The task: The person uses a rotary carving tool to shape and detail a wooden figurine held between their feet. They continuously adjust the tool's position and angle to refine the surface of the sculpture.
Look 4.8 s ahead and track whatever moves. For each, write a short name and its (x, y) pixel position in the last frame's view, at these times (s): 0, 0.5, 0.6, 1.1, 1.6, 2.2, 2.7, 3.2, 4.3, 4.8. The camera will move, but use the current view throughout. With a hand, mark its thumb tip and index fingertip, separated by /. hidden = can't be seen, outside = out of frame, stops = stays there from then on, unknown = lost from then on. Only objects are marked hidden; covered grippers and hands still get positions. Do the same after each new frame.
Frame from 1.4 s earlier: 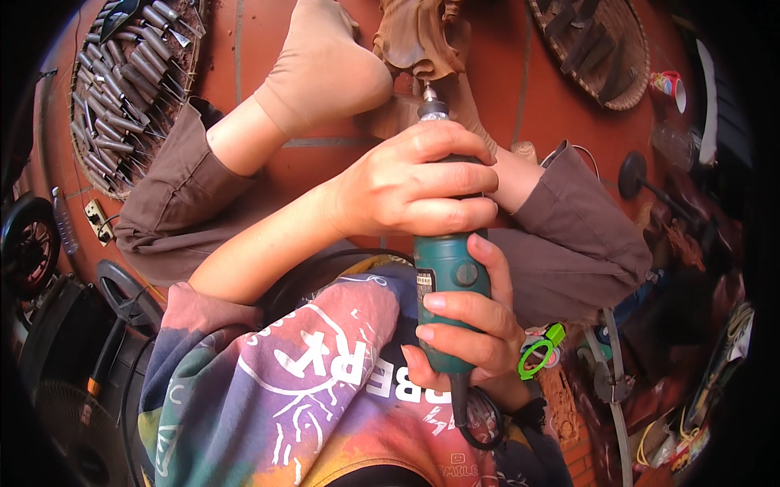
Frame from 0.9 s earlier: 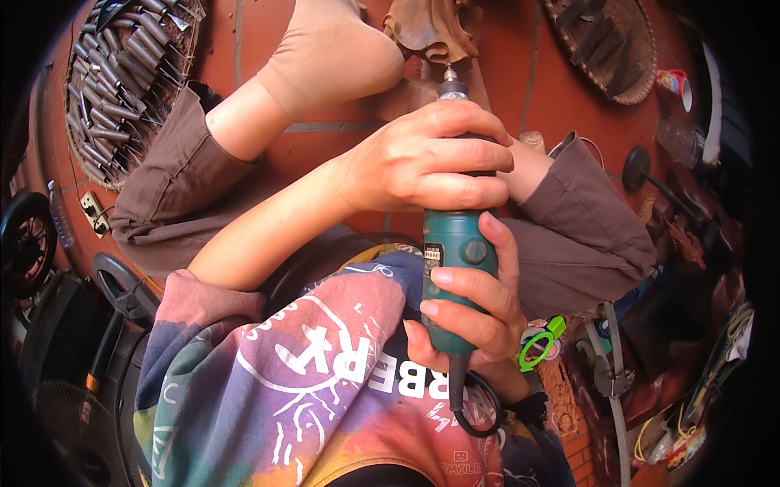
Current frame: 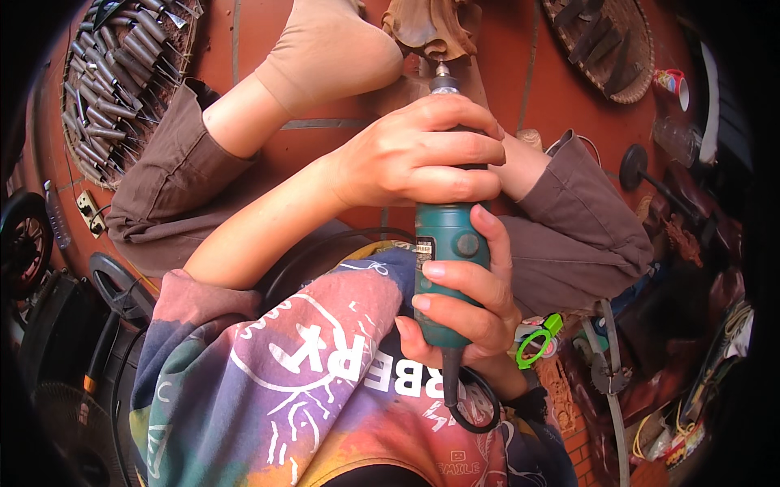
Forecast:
green rotary carving tool: (452, 222) (472, 259) (482, 278) (311, 192) (362, 233) (373, 210) (363, 199) (343, 189) (386, 141) (338, 209)
left hand: (470, 189)/(493, 183) (497, 222)/(525, 220) (498, 251)/(527, 240) (378, 278)/(209, 211) (392, 294)/(306, 285) (392, 266)/(328, 215) (389, 254)/(313, 191) (373, 246)/(295, 201) (421, 232)/(378, 80) (355, 275)/(287, 254)
right hand: (401, 315)/(421, 303) (451, 275)/(475, 304) (458, 239)/(470, 265) (303, 152)/(288, 123) (349, 209)/(346, 195) (351, 184)/(356, 170) (337, 178)/(343, 174) (324, 166)/(329, 150) (355, 109)/(369, 62) (315, 179)/(321, 164)

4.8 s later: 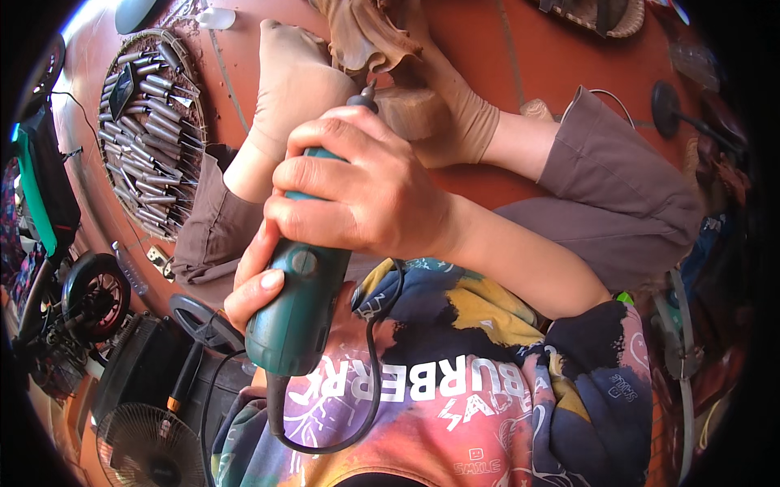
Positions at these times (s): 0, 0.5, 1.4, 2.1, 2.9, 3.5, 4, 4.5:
green rotary carving tool: (313, 237) (307, 218) (373, 231) (357, 226) (291, 208) (372, 258) (654, 195) (562, 181)
left hand: (354, 287)/(270, 278) (360, 264)/(265, 249) (426, 272)/(347, 270) (409, 264)/(329, 263) (340, 256)/(239, 210) (398, 296)/(372, 288) (651, 170)/(671, 120) (553, 159)/(560, 122)
right hand: (291, 218)/(287, 208) (294, 191)/(286, 183) (358, 222)/(350, 212) (340, 216)/(329, 199) (287, 178)/(273, 167) (345, 218)/(338, 192) (658, 169)/(686, 47) (627, 411)/(690, 204)

